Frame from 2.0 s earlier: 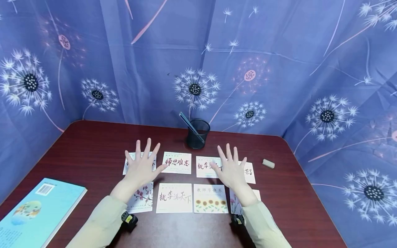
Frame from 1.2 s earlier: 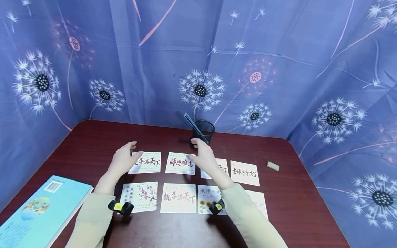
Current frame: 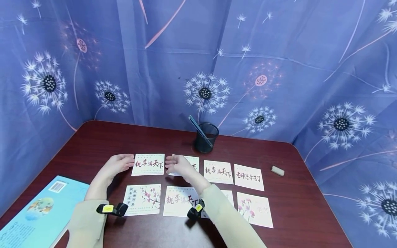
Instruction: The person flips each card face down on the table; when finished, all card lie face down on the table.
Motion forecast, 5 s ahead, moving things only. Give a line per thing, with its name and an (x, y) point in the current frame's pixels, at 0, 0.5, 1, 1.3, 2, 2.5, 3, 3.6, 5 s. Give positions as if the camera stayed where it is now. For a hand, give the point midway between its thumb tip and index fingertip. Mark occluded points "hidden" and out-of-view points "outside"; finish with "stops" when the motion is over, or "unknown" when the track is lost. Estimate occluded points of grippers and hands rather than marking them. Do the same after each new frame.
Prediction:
white card with red calligraphy 桃李满天下: (149, 165) (150, 165) (149, 165) (149, 164) (148, 164) (149, 164) (150, 162) (150, 161) (150, 156)
left hand: (134, 156) (135, 158) (134, 158) (133, 158) (133, 158) (134, 159) (152, 157) (155, 154) (143, 147)
right hand: (168, 165) (167, 166) (168, 165) (168, 165) (167, 161) (162, 163) (160, 161) (159, 157) (157, 155)

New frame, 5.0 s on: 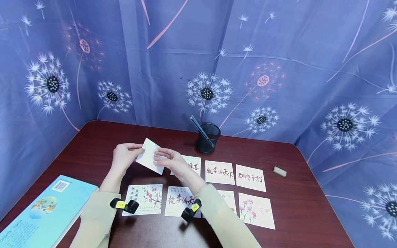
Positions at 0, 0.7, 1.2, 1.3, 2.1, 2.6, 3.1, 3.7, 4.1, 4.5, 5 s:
white card with red calligraphy 桃李满天下: (152, 156) (150, 161) (150, 163) stops
left hand: (145, 147) (138, 156) (137, 161) (137, 161) (176, 157) (177, 159) (177, 162) stops
right hand: (159, 155) (176, 160) (187, 160) (188, 161) (206, 162) (206, 166) (205, 168) (205, 168) (206, 166) (205, 165) (201, 167)

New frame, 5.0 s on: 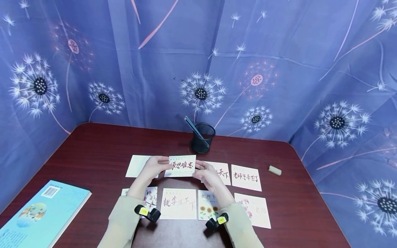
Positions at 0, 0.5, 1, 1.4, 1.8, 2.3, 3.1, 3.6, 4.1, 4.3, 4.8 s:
left hand: (173, 163) (191, 163) (191, 156) (188, 152) (183, 151) (173, 158) (168, 165) (178, 163) (203, 163) (207, 164) (205, 166)
right hand: (196, 167) (195, 167) (191, 162) (188, 159) (188, 159) (205, 161) (218, 163) (221, 163) (231, 165) (233, 167) (234, 169)

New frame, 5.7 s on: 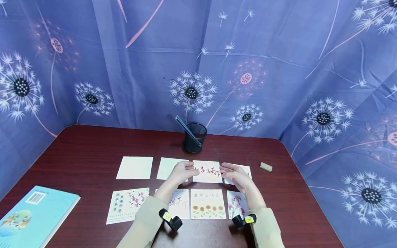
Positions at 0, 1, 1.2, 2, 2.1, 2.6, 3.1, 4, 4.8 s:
pinkish-white card with red calligraphy 桃李满天下: (207, 172) (207, 172) (206, 172) (206, 171) (206, 171) (207, 170) (209, 170) (211, 165) (212, 164)
left hand: (198, 168) (197, 169) (197, 169) (196, 169) (197, 169) (198, 170) (209, 166) (218, 161) (216, 158)
right hand: (224, 170) (224, 170) (224, 170) (226, 167) (225, 167) (218, 171) (219, 169) (219, 163) (218, 162)

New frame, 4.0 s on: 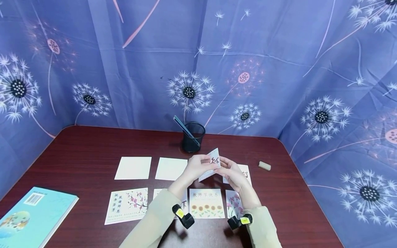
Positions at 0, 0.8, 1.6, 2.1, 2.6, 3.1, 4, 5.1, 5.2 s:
pinkish-white card with red calligraphy 桃李满天下: (210, 165) (210, 163) (207, 167) (205, 168) (204, 169) stops
left hand: (216, 160) (214, 157) (199, 163) (196, 168) (195, 168) (195, 170) (216, 169) (230, 174) (230, 174)
right hand: (218, 163) (216, 162) (228, 158) (229, 158) (230, 158) (230, 158) (245, 163) (256, 174) (256, 173)

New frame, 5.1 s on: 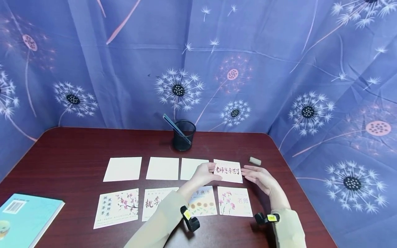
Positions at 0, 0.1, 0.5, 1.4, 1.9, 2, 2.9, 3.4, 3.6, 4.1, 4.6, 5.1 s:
white card with red calligraphy 老师您辛苦了: (228, 171) (228, 171) (229, 169) (229, 168) (231, 167) (231, 167) (229, 161) (228, 162) (228, 164) (231, 168) stops
left hand: (221, 171) (221, 171) (221, 171) (227, 167) (237, 167) (237, 166) (234, 155) (229, 158) (225, 161) (224, 167) stops
right hand: (247, 170) (247, 169) (245, 167) (236, 171) (239, 169) (239, 169) (237, 160) (236, 160) (236, 161) (234, 164) stops

